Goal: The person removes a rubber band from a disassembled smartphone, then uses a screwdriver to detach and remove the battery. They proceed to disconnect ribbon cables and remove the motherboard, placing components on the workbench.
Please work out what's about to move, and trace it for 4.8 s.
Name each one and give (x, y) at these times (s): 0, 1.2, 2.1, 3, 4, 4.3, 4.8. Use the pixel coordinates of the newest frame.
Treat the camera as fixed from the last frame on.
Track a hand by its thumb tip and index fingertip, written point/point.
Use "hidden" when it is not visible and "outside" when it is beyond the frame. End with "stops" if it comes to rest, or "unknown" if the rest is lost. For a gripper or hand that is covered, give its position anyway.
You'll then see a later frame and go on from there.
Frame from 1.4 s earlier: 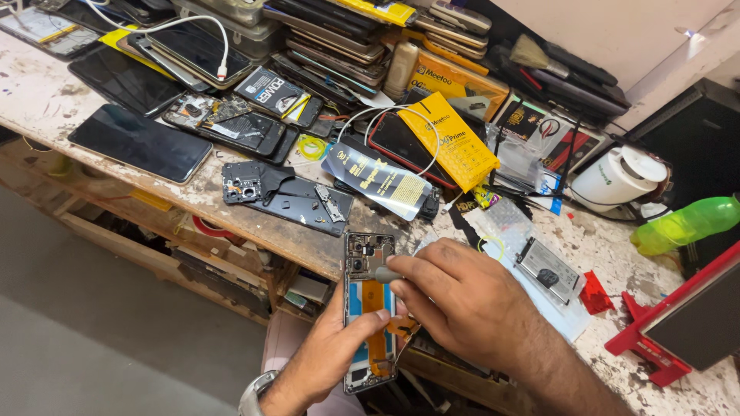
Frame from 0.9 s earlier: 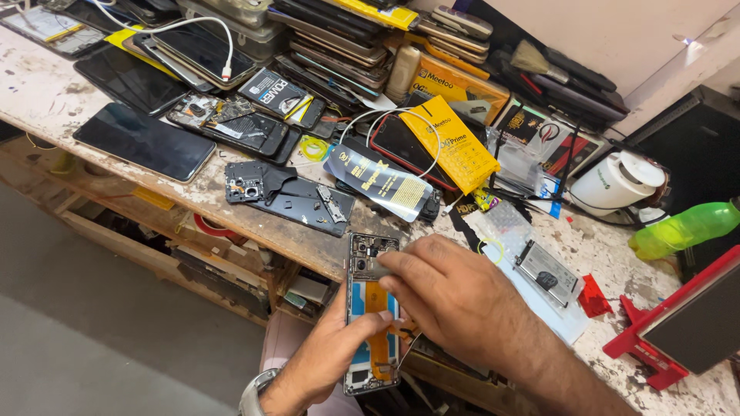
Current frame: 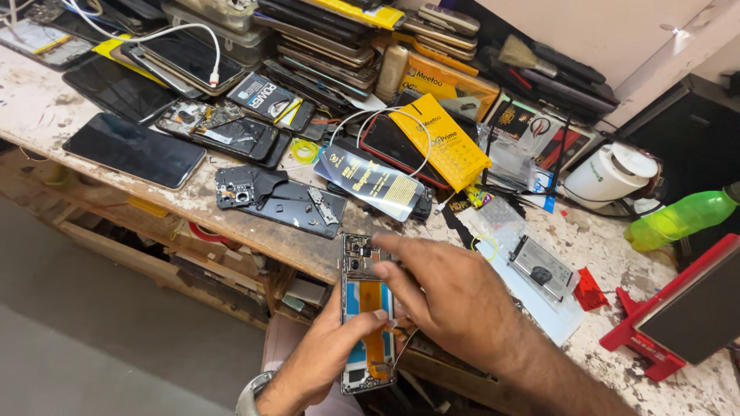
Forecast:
opened smartphone chassis with orange ribbon cable: (368, 314) (362, 308) (312, 257) (279, 318) (380, 356) (376, 352) (391, 348)
phone motherboard with cameras: (363, 257) (359, 251) (293, 208) (268, 268) (383, 307) (378, 306) (396, 303)
small silver screwdriver: hidden hidden hidden (503, 247) (463, 241) stops
left hand: (378, 315)/(383, 277) (371, 309)/(377, 276) (311, 248)/(336, 227) (287, 339)/(299, 277) (389, 392)/(414, 355) (387, 384)/(407, 346) (399, 380)/(418, 347)
right hand: (384, 282)/(383, 246) (383, 271)/(383, 252) (362, 226)/(357, 207) (497, 250)/(501, 239) (463, 251)/(472, 245) (481, 261)/(481, 250) (482, 336)/(475, 323)

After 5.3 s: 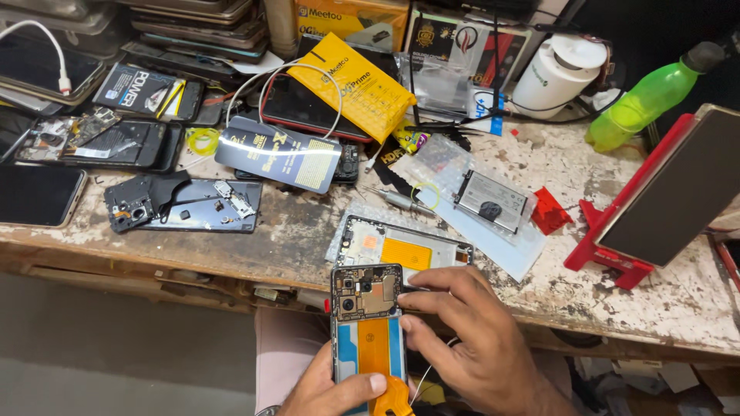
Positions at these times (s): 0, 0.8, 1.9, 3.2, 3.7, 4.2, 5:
opened smartphone chassis with orange ribbon cable: (369, 346) (388, 352) (379, 342) (362, 355) (361, 353) (377, 340) (358, 316)
phone motherboard with cameras: (367, 292) (385, 302) (383, 295) (421, 161) (425, 169) stops
left hand: (375, 381)/(393, 327) (397, 392)/(413, 341) (382, 375)/(394, 329) (363, 387)/(397, 345) (365, 366)/(397, 338) (360, 346)/(412, 328) (369, 325)/(393, 295)
right hand: (405, 327)/(405, 299) (428, 348)/(393, 302) (421, 348)/(408, 322) (424, 185)/(433, 169) (470, 256)/(464, 239) (502, 344)/(494, 323) (481, 372)/(490, 352)

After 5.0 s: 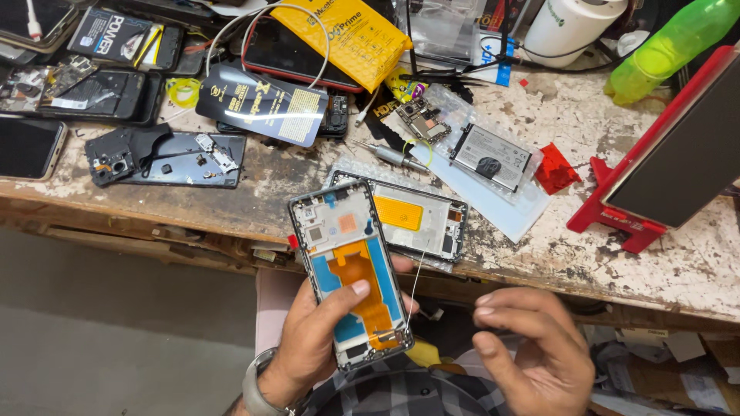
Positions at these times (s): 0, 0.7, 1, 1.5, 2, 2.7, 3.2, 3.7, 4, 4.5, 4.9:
opened smartphone chassis with orange ribbon cable: (350, 274) (351, 284) (371, 305) (386, 307) (390, 313) (396, 315) (397, 316) (396, 316) (394, 313) (398, 324) (395, 299)
left hand: (360, 282)/(387, 254) (308, 294)/(385, 262) (304, 293)/(401, 284) (328, 302)/(398, 285) (343, 304)/(399, 287) (352, 304)/(411, 297) (347, 303)/(413, 299) (348, 300)/(415, 297) (350, 296)/(414, 300) (356, 325)/(409, 325) (396, 324)/(406, 256)
right hand: (477, 332)/(487, 313) (491, 328)/(508, 314) (444, 310)/(452, 287) (422, 290)/(422, 264) (426, 296)/(428, 280) (431, 295)/(435, 285) (429, 291)/(436, 282) (424, 291)/(432, 284) (420, 294)/(427, 285) (399, 198)/(399, 190) (368, 190)/(373, 181)

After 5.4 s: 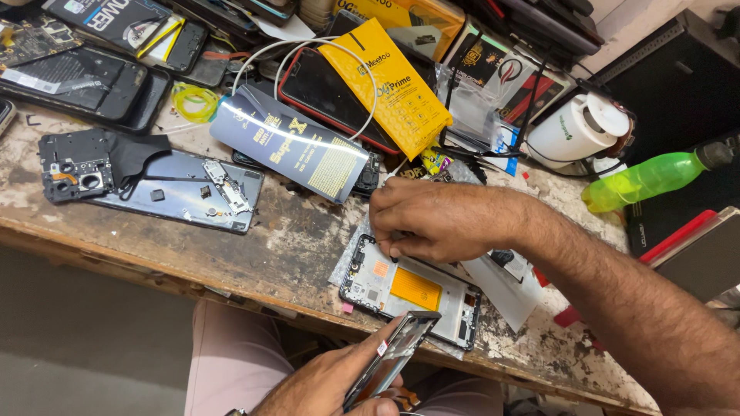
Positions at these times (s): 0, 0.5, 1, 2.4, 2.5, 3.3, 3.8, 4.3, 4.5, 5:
left hand: (396, 398)/(395, 315) (393, 400)/(395, 319) (390, 396)/(390, 321) (387, 390)/(388, 320) (386, 390)/(387, 320) (388, 389)/(388, 319) (390, 393)/(390, 319) (390, 390)/(389, 317) (390, 391)/(390, 318) (348, 369)/(391, 340)
right hand: (387, 259)/(392, 252) (389, 259)/(394, 253) (388, 259)/(393, 253) (408, 249)/(397, 242) (407, 255)/(393, 246) (415, 262)/(393, 254) (417, 261)/(398, 255) (416, 267)/(401, 259) (418, 264)/(401, 260) (447, 244)/(431, 235)

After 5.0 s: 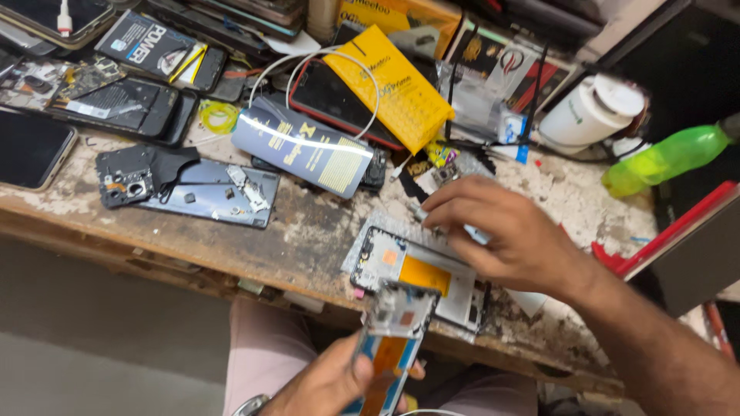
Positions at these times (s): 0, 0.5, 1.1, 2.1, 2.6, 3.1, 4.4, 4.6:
opened smartphone chassis with orange ribbon cable: (387, 352) (389, 374) (400, 383) (399, 388) (403, 389) (400, 388) (384, 376) (389, 376)
left hand: (358, 358)/(404, 335) (325, 355)/(410, 352) (355, 369)/(411, 363) (362, 376)/(406, 364) (361, 375)/(414, 376) (359, 372)/(418, 377) (352, 396)/(359, 375) (353, 399)/(362, 377)
right hand: (447, 239)/(431, 231) (465, 345)/(469, 320) (438, 359)/(452, 325) (439, 361)/(449, 343) (444, 340)/(450, 333) (446, 334)/(448, 329) (379, 269)/(364, 253) (378, 269)/(361, 253)

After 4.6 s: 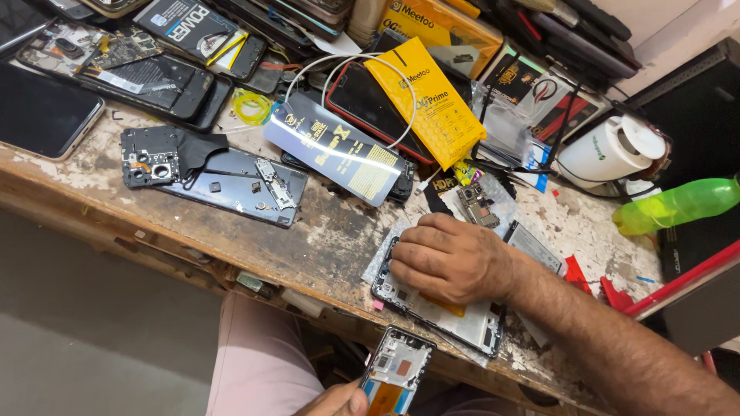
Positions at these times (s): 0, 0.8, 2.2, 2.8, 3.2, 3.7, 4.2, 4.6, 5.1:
opened smartphone chassis with orange ribbon cable: (391, 381) (389, 377) (377, 373) (403, 377) (412, 379) (408, 379) (399, 369) (411, 381) (421, 375)
left hand: (354, 402)/(363, 380) (353, 401)/(362, 376) (322, 364)/(393, 376) (354, 335)/(434, 357) (365, 338)/(439, 363) (371, 351)/(426, 364) (366, 364)/(400, 348) (379, 370)/(424, 368) (357, 330)/(456, 357)
right hand: (410, 278)/(396, 261) (408, 279)/(390, 265) (522, 284)/(511, 271) (479, 397)/(476, 372) (467, 398)/(467, 367) (462, 393)/(466, 372) (458, 397)/(468, 370) (456, 397)/(465, 368) (497, 385)/(485, 355)

